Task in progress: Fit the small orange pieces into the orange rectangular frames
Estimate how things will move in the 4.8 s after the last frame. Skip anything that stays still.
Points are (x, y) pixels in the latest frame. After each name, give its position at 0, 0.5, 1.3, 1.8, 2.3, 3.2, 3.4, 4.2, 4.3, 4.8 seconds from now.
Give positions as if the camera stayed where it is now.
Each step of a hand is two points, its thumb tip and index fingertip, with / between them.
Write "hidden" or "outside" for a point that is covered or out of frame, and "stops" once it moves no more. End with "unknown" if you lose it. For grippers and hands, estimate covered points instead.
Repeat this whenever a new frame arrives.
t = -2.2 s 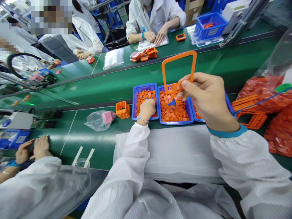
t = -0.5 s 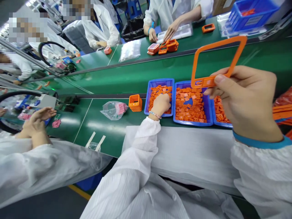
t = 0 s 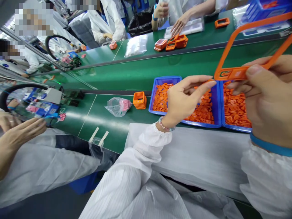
orange rectangular frame: (253, 50) (241, 59) (241, 60) (243, 59) (242, 60) (242, 60) (242, 60) (241, 59) (242, 59) (240, 61)
left hand: (210, 80)/(208, 77) (207, 80)/(215, 77) (210, 78)/(213, 74) (213, 79)/(215, 78) (209, 84)/(206, 81) (212, 84)/(210, 81) (213, 82)/(215, 79) (209, 82)/(215, 81) (208, 82)/(215, 81) (212, 81)/(208, 78)
right hand: (238, 69)/(240, 71) (225, 79)/(229, 75) (224, 81)/(228, 77) (225, 79)/(231, 77) (227, 81)/(232, 77) (226, 81)/(230, 77) (227, 80)/(231, 77) (226, 82)/(231, 77) (226, 81)/(230, 77) (228, 81)/(233, 78)

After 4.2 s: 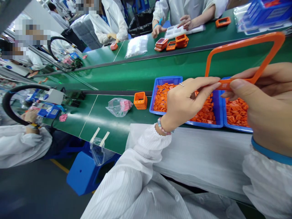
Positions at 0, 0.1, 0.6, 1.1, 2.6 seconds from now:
orange rectangular frame: (242, 62) (242, 62) (241, 64) (228, 69) (226, 69)
left hand: (210, 84)/(216, 83) (209, 84)/(215, 83) (213, 83)/(209, 80) (215, 87)/(216, 85) (218, 78)/(200, 96)
right hand: (227, 84)/(231, 79) (226, 84)/(231, 79) (228, 84)/(234, 81) (228, 80)/(232, 84) (214, 84)/(217, 83)

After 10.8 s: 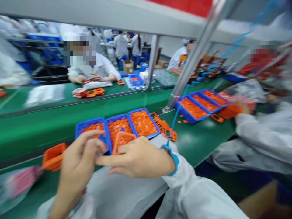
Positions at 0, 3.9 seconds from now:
orange rectangular frame: (124, 145) (52, 155)
right hand: (108, 171)/(96, 159) (167, 123)/(168, 120)

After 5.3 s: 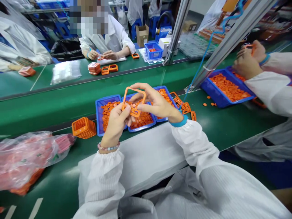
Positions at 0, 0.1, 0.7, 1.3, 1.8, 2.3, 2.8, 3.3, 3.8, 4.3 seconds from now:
orange rectangular frame: (134, 102) (134, 103) (127, 100) (120, 96) (121, 98) (121, 100) (125, 102) (119, 100) (114, 99) (119, 102)
left hand: (133, 105)/(131, 113) (130, 101)/(128, 111) (127, 102)/(125, 105) (123, 101)/(124, 99) (122, 101)/(123, 100) (125, 103)/(123, 101) (130, 107)/(126, 104) (126, 105)/(120, 105) (123, 105)/(115, 104) (125, 107)/(120, 105)
right hand: (136, 108)/(127, 89) (143, 100)/(139, 95) (158, 105)/(156, 106) (125, 99)/(129, 98) (125, 101)/(129, 102) (128, 106)/(130, 108) (130, 108)/(131, 110) (126, 103)/(123, 106) (138, 111)/(135, 112) (140, 112)/(137, 113)

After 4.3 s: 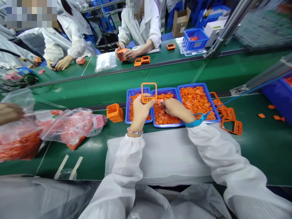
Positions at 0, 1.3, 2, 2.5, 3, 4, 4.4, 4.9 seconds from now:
orange rectangular frame: (149, 93) (151, 91) (155, 94) (148, 97) (150, 95) (156, 92) (155, 96) (151, 102)
left hand: (156, 100)/(150, 97) (157, 97)/(151, 92) (161, 99)/(154, 96) (147, 96)/(148, 92) (145, 94)/(147, 92) (143, 117)/(146, 118) (144, 110)/(143, 112) (147, 108)/(149, 109)
right hand: (167, 108)/(163, 108) (156, 99)/(151, 96) (157, 94)/(154, 100) (153, 103)/(151, 99) (153, 104)/(152, 98) (154, 103)/(154, 99) (154, 105)/(153, 102) (153, 110)/(151, 108)

